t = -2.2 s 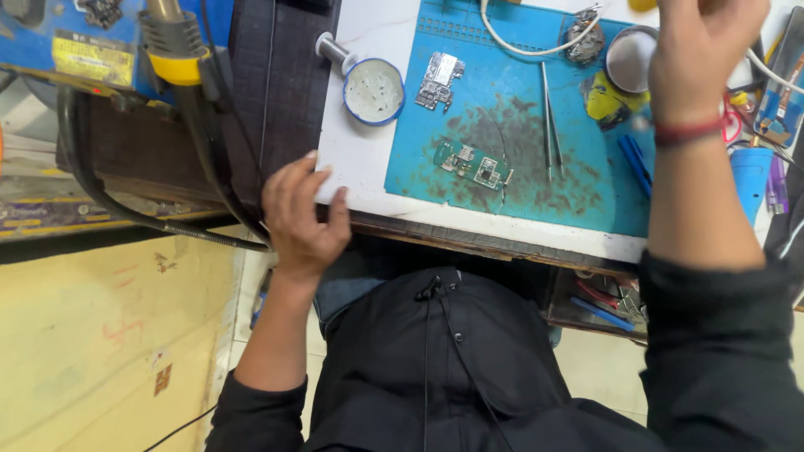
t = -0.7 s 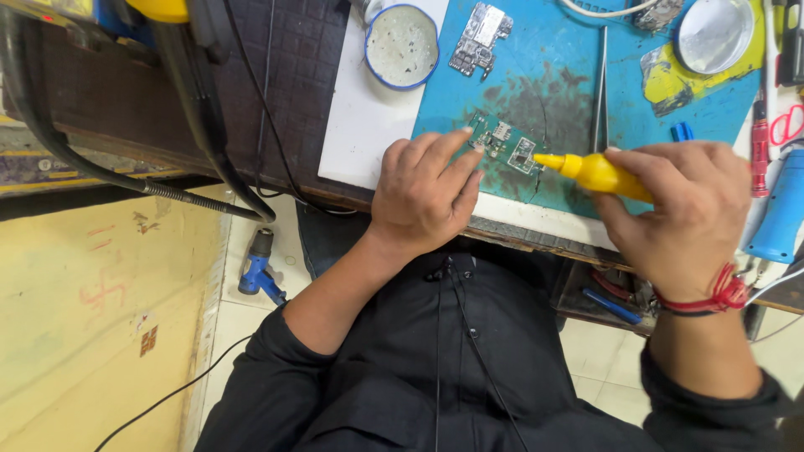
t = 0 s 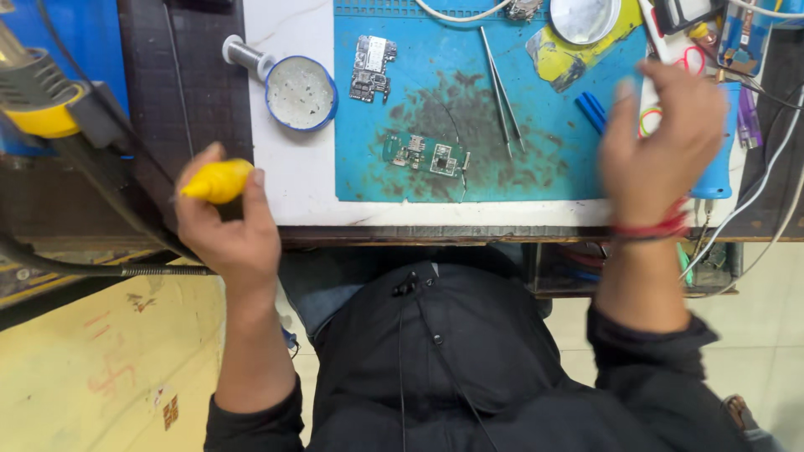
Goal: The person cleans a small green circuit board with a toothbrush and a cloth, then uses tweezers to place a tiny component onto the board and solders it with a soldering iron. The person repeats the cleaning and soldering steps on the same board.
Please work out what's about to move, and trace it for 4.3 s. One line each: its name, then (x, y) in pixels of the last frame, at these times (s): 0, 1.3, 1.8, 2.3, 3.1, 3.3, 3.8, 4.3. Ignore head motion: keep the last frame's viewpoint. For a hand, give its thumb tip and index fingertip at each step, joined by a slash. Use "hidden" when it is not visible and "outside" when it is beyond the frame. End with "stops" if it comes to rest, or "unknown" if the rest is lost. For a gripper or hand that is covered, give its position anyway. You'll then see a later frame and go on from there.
yellow squeeze bottle with needle tip: (219, 182) (205, 160) stops
white and red toothbrush: (652, 25) (480, 188) (468, 204) (474, 200) (453, 204) (447, 197) (447, 194) (448, 201)
left hand: (261, 171)/(222, 156) (413, 170)/(406, 117) (412, 169)/(407, 127) (412, 169)/(408, 129) (416, 171)/(411, 135) stops
right hand: (619, 99)/(630, 77) (493, 197)/(486, 170) (480, 218)/(474, 195) (481, 222)/(473, 197) (468, 224)/(462, 198) (463, 222)/(459, 196) stops

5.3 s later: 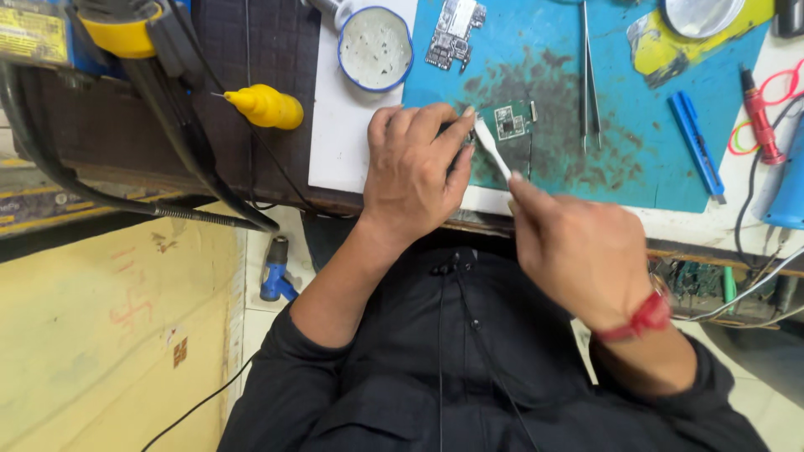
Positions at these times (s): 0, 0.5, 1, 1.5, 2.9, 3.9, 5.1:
white and red toothbrush: (515, 183) (511, 178) (530, 177) (551, 175) (541, 171) (592, 100) (592, 100)
small green circuit board: (499, 123) (499, 122) (498, 123) (500, 122) (484, 153) (478, 157) (494, 150)
left hand: (468, 152)/(470, 112) (469, 152)/(471, 112) (469, 153)/(472, 112) (469, 155)/(471, 115) (457, 159)/(479, 117) (485, 185)/(460, 122) (501, 179)/(476, 117)
right hand: (513, 209)/(510, 186) (520, 210)/(518, 187) (671, 185)/(694, 150) (539, 183)/(535, 162) (534, 167)/(527, 147) outside (802, 261)/(788, 257)

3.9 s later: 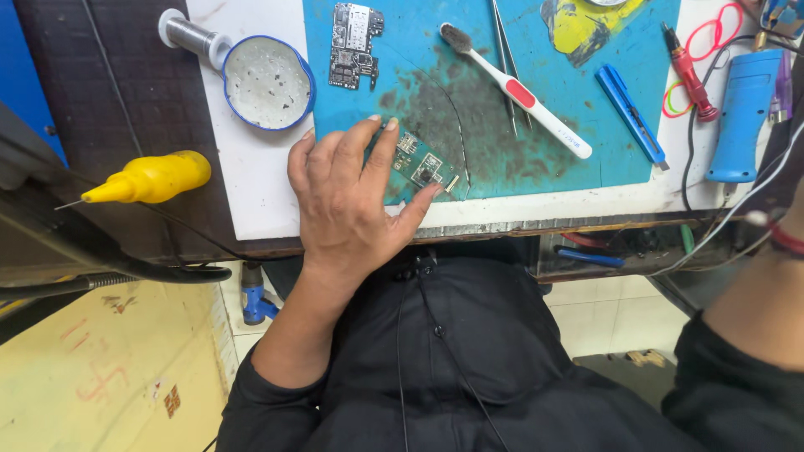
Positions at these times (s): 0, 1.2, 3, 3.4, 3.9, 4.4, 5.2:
white and red toothbrush: (516, 92) (516, 92) (516, 92) (528, 47) (499, 138) (489, 149) (508, 149)
small green circuit board: (418, 161) (432, 151) (425, 156) stops
left hand: (432, 187)/(391, 128) (446, 179)/(406, 120) (449, 197)/(405, 105) stops
right hand: (749, 92)/(770, 87) (753, 188)/(741, 186) (639, 148)/(660, 118) (545, 69)/(534, 53) (484, 153)/(451, 151) (486, 151)/(449, 146) (500, 162)/(470, 157)

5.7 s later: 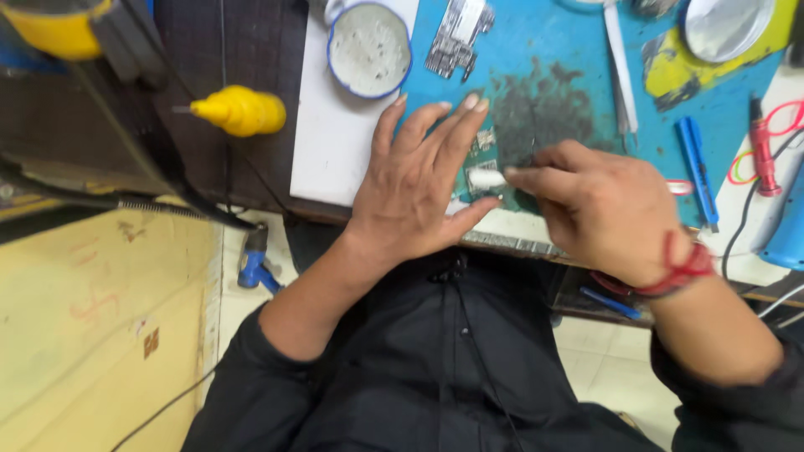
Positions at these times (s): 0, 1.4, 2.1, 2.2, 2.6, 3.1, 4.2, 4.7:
yellow squeeze bottle with needle tip: (240, 112) (240, 112) (240, 112) (240, 112) (265, 77) (214, 148) (418, 158) (416, 161)
white and red toothbrush: (578, 183) (552, 191) (531, 277) (556, 257) (572, 250) (572, 247) stops
left hand: (496, 204)/(478, 104) (488, 207)/(490, 100) (380, 248)/(319, 185) (317, 179)/(225, 157) (297, 96)/(240, 67) (256, 157)/(164, 115) (388, 158)/(410, 122) (392, 157)/(413, 127)
right hand: (545, 186)/(512, 167) (505, 194)/(489, 167) (494, 262)/(479, 247) (524, 235)/(517, 218) (553, 222)/(554, 201) (554, 219)/(553, 198) stops

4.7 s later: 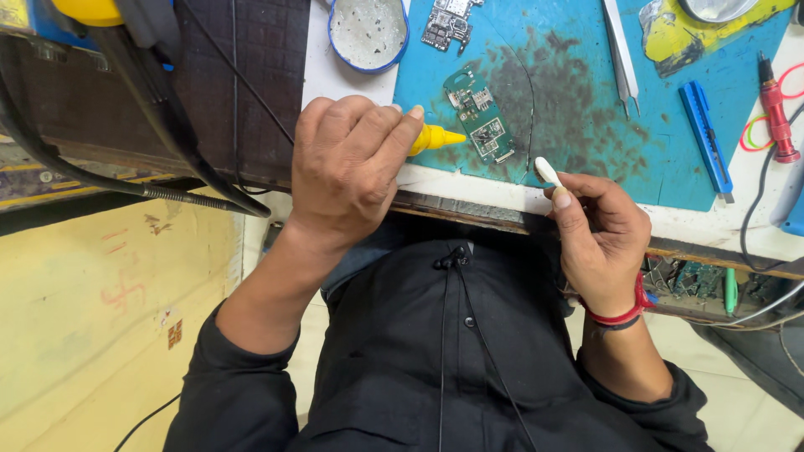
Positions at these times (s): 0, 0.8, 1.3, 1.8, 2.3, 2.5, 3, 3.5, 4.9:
yellow squeeze bottle with needle tip: (417, 137) (246, 88) (240, 90) stops
white and red toothbrush: (579, 221) (578, 166) (587, 167) (589, 155) (580, 151) (570, 151) (587, 152) (646, 133) (564, 147)
left hand: (395, 137)/(415, 106) (278, 96)/(227, 67) (365, 169)/(247, 146) (504, 184)/(470, 84) (504, 187)/(476, 88) (502, 190)/(475, 93) (504, 185)/(477, 89) (505, 185)/(476, 93) (506, 186)/(483, 98)
right hand: (560, 194)/(560, 176) (526, 157)/(510, 141) (556, 150)/(554, 139) (516, 153)/(508, 144) (518, 164)/(506, 156) (514, 169)/(498, 162) (530, 159)/(507, 148) (559, 135)/(547, 123) (525, 158)/(506, 148)

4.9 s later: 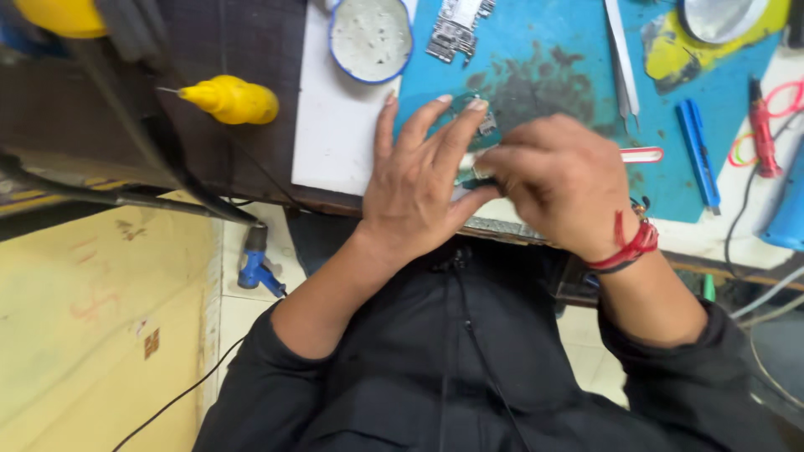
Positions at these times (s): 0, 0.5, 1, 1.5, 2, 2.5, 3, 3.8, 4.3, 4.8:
white and red toothbrush: (562, 158) (558, 198) (586, 206) (580, 145) (576, 139) (572, 150) (571, 189) (581, 182) (586, 179) (585, 165)
right hand: (522, 167)/(504, 158) (515, 172)/(512, 159) (531, 177)/(518, 162) (539, 166)/(501, 156) (531, 166)/(496, 157) (515, 180)/(488, 171) (514, 192)/(508, 177) (493, 180)/(505, 174) (497, 177)/(509, 171) (516, 146)/(532, 150)

